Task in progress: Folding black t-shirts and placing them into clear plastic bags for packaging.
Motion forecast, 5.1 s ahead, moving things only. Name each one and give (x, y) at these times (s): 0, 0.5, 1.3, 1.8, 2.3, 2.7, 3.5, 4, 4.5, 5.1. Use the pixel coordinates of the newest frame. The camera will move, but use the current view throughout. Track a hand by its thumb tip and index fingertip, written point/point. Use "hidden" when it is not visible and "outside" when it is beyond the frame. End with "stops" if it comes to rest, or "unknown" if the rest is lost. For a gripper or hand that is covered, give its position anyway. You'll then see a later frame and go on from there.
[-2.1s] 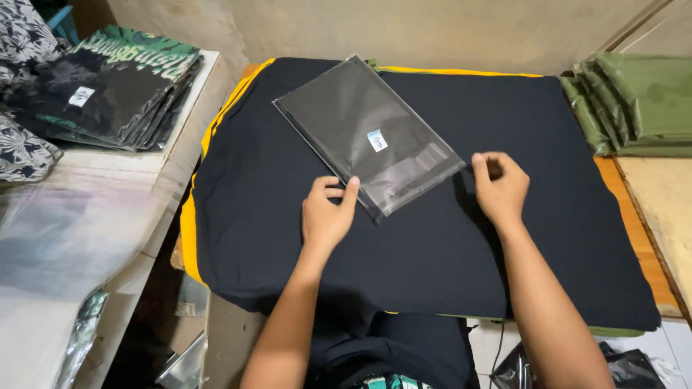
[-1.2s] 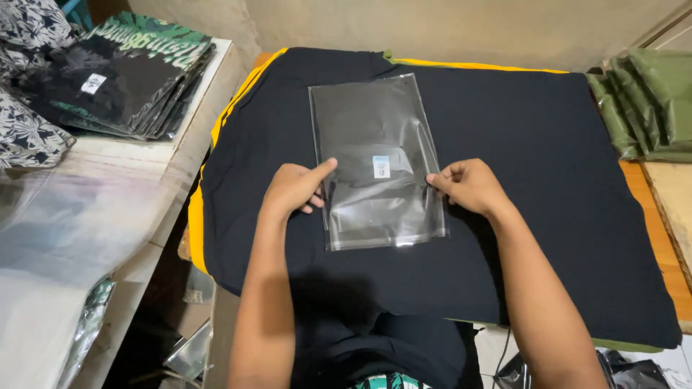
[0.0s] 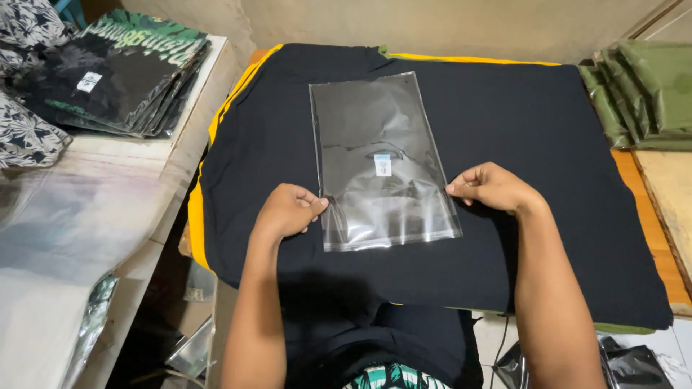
black t-shirt in clear plastic bag: (378, 158) (381, 165) (436, 230) (432, 237) (421, 207) (401, 164) (439, 207) (503, 207) (615, 152) (678, 104)
left hand: (319, 206)/(318, 210) (318, 207)/(321, 205) (296, 174)/(298, 177) (330, 148)/(327, 136) (346, 146)/(334, 123) (374, 222)/(393, 223) (358, 190)/(351, 180) (431, 210)/(410, 206) (534, 174)/(510, 171) (638, 104)/(619, 104)
right hand: (452, 192)/(450, 197) (459, 196)/(454, 196) (593, 198)/(597, 199) (604, 177)/(619, 180) (597, 147)/(599, 143) (502, 116)/(506, 116) (514, 213)/(522, 201) (572, 191)/(570, 192) outside outside

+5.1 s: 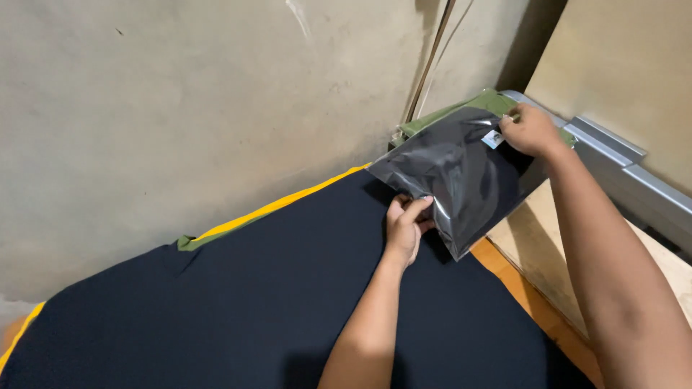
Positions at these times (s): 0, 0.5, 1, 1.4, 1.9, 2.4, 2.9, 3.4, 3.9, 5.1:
black t-shirt in clear plastic bag: (460, 173) (454, 160) (460, 141) (464, 137) stops
left hand: (430, 195)/(419, 196) (419, 190)/(407, 186) (421, 199)/(415, 180) (410, 198)/(415, 183) (404, 191)/(419, 177) (405, 194)/(422, 179) (410, 235)/(408, 212) outside/(113, 378) outside outside
right hand: (505, 119)/(509, 117) (414, 260)/(427, 208) (467, 193)/(449, 162) (450, 171)/(452, 143) (421, 138)/(451, 105) (418, 138)/(448, 114) (431, 145)/(459, 117) unknown

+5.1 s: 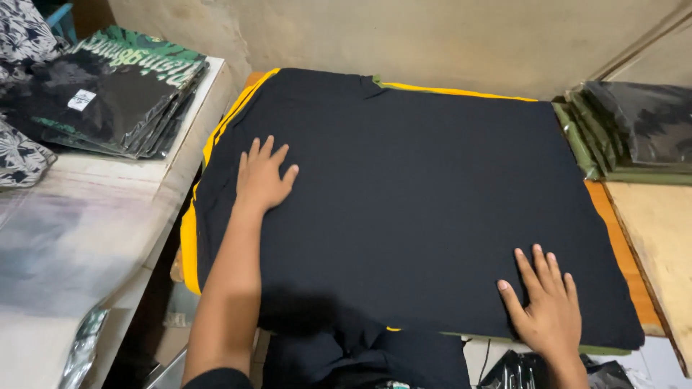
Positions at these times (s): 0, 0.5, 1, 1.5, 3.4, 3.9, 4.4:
loose black t-shirt: (405, 200) (405, 200) (405, 200) (411, 201) (417, 195) (400, 176) (400, 182)
left hand: (292, 171)/(284, 150) (257, 259)/(239, 235) (229, 300)/(216, 284) (220, 291)/(212, 280) (212, 288)/(229, 293) (248, 328)/(243, 330) (219, 211)/(218, 222)
right hand: (502, 285)/(521, 254) (546, 321)/(566, 302) (609, 326)/(622, 320) (629, 327)/(630, 317) unknown

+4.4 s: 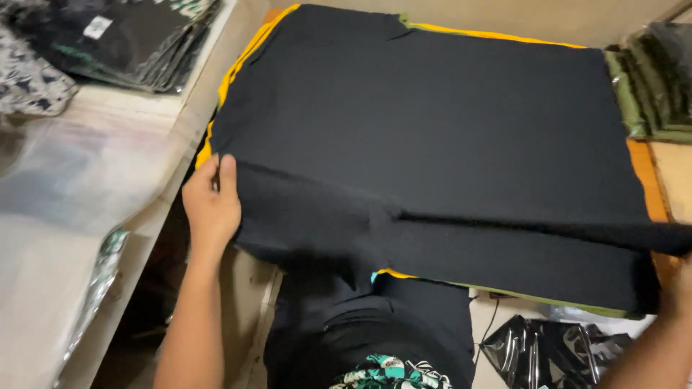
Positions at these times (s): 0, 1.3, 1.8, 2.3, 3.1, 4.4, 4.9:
loose black t-shirt: (424, 146) (424, 118) (417, 124) (435, 126) (435, 120) (424, 125) (425, 119)
left hand: (231, 163)/(230, 175) (226, 94)/(218, 85) (232, 136)/(222, 128) (222, 159)/(226, 137) (249, 168)/(254, 132) (459, 136)/(457, 126) (452, 111)/(450, 112)

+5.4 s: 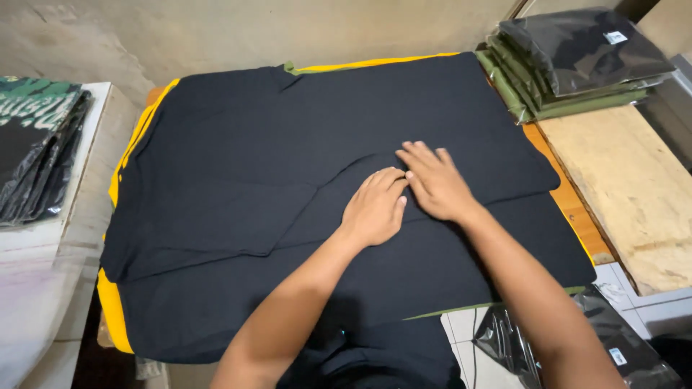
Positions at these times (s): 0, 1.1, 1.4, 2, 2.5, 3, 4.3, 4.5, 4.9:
loose black t-shirt: (333, 158) (333, 158) (333, 158) (309, 162) (311, 159) (304, 156) (320, 156) stops
left hand: (403, 199)/(405, 181) (159, 292)/(139, 267) (148, 278)/(112, 261) (123, 282)/(104, 263) (113, 278)/(95, 260) (112, 280)/(93, 259) (203, 116)/(194, 109) (205, 122)/(201, 117) (187, 121)/(192, 111)
right hand: (412, 176)/(402, 152) (468, 159)/(483, 135) (452, 174)/(457, 149) (275, 256)/(264, 248) (204, 189)/(215, 184) (237, 119)/(235, 99) (284, 127)/(291, 113) (281, 130)/(286, 124) (284, 136)/(281, 125)

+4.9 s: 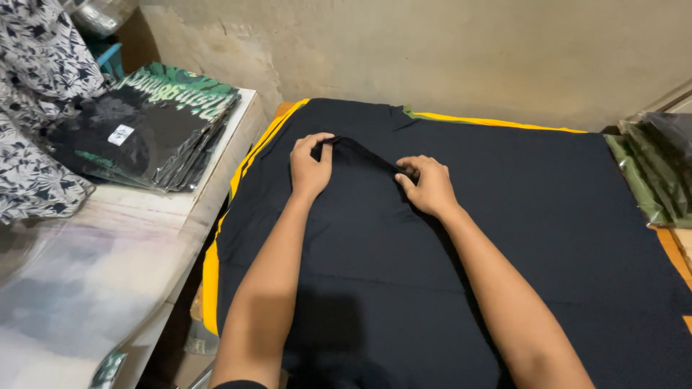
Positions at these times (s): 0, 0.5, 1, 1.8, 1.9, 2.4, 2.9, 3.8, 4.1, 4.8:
loose black t-shirt: (422, 202) (426, 208) (424, 203) (423, 206) (423, 206) (423, 206) (423, 206) (423, 206) (405, 215) (401, 216)
left hand: (326, 146)/(334, 139) (280, 224)/(292, 228) (258, 241)/(272, 251) (340, 244)/(317, 212) (317, 229)/(298, 206) (381, 185)/(366, 159) (379, 186)/(362, 161) (299, 120)/(279, 117) (290, 119)/(285, 114) (291, 119)/(287, 110)
right hand: (402, 179)/(401, 168) (387, 239)/(381, 237) (371, 278)/(372, 265) (587, 251)/(596, 224) (604, 248)/(619, 226) (486, 225)/(489, 200) (540, 144)/(554, 131) (588, 138)/(586, 130) (590, 142)/(589, 135) (593, 137)/(593, 135)

